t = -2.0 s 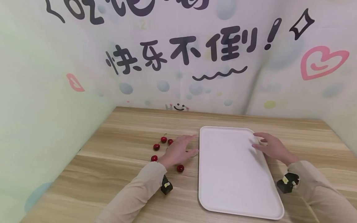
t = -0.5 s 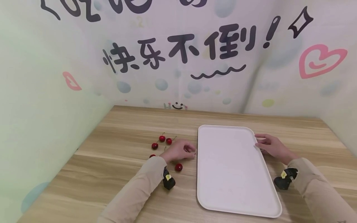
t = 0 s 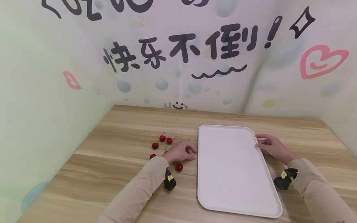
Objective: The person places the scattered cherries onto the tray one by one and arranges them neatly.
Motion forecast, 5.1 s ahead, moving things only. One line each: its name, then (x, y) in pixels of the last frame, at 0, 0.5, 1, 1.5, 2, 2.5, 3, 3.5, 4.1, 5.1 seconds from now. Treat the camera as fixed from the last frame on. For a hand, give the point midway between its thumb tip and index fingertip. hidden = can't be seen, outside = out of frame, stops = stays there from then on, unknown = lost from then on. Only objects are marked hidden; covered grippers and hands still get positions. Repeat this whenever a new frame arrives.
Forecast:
red cherry: hidden hidden hidden (190, 163) (189, 163) (189, 162) (198, 161) (212, 158) (234, 156) (245, 152)
left hand: (195, 155) (195, 155) (194, 153) (194, 154) (194, 156) (194, 152) (203, 151) (216, 147) (238, 146) (246, 142)

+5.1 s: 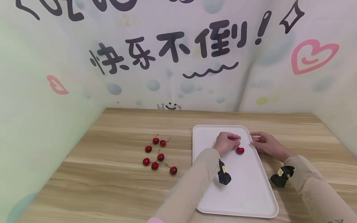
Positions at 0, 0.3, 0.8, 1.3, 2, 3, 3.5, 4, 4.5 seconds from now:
left hand: (240, 141) (239, 141) (238, 142) (238, 141) (234, 139) (189, 147) (178, 157) (181, 166) (178, 170)

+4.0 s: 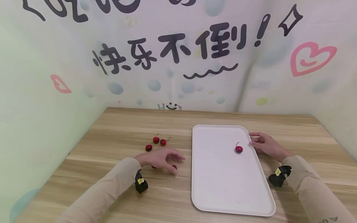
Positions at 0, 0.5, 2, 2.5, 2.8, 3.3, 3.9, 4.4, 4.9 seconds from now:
red cherry: (173, 167) (172, 169) (177, 157) (176, 155) (178, 154) (184, 150) (183, 154) (182, 154) (180, 153)
left hand: (181, 165) (178, 169) (182, 157) (177, 154) (178, 153) (181, 150) (178, 156) (178, 152) (180, 148)

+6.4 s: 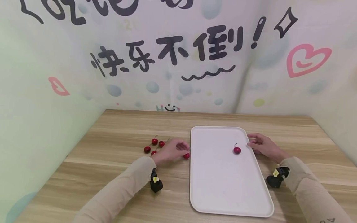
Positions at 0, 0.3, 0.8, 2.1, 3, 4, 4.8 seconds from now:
red cherry: (186, 155) (187, 153) (204, 157) (224, 150) stops
left hand: (188, 150) (191, 146) (209, 148) (226, 142) (227, 144) (226, 143) (219, 137)

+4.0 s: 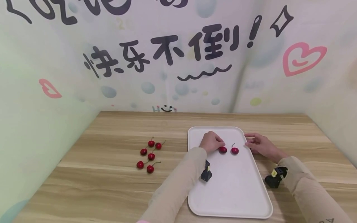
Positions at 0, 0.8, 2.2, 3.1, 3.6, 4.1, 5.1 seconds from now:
red cherry: (151, 143) (151, 143) (151, 143) (151, 144) (149, 144) (151, 142) (181, 150)
left hand: (223, 143) (216, 137) (151, 136) (153, 137) (154, 137) (154, 135) (185, 142)

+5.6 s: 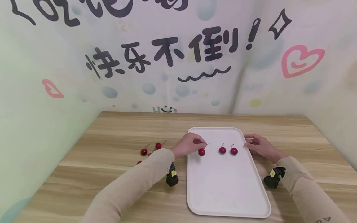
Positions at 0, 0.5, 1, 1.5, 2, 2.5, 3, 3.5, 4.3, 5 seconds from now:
red cherry: (201, 152) (207, 148) (210, 148) stops
left hand: (205, 145) (211, 141) (213, 142) (212, 142) (211, 143) (212, 144) (212, 144) (212, 144) (190, 134) (165, 139)

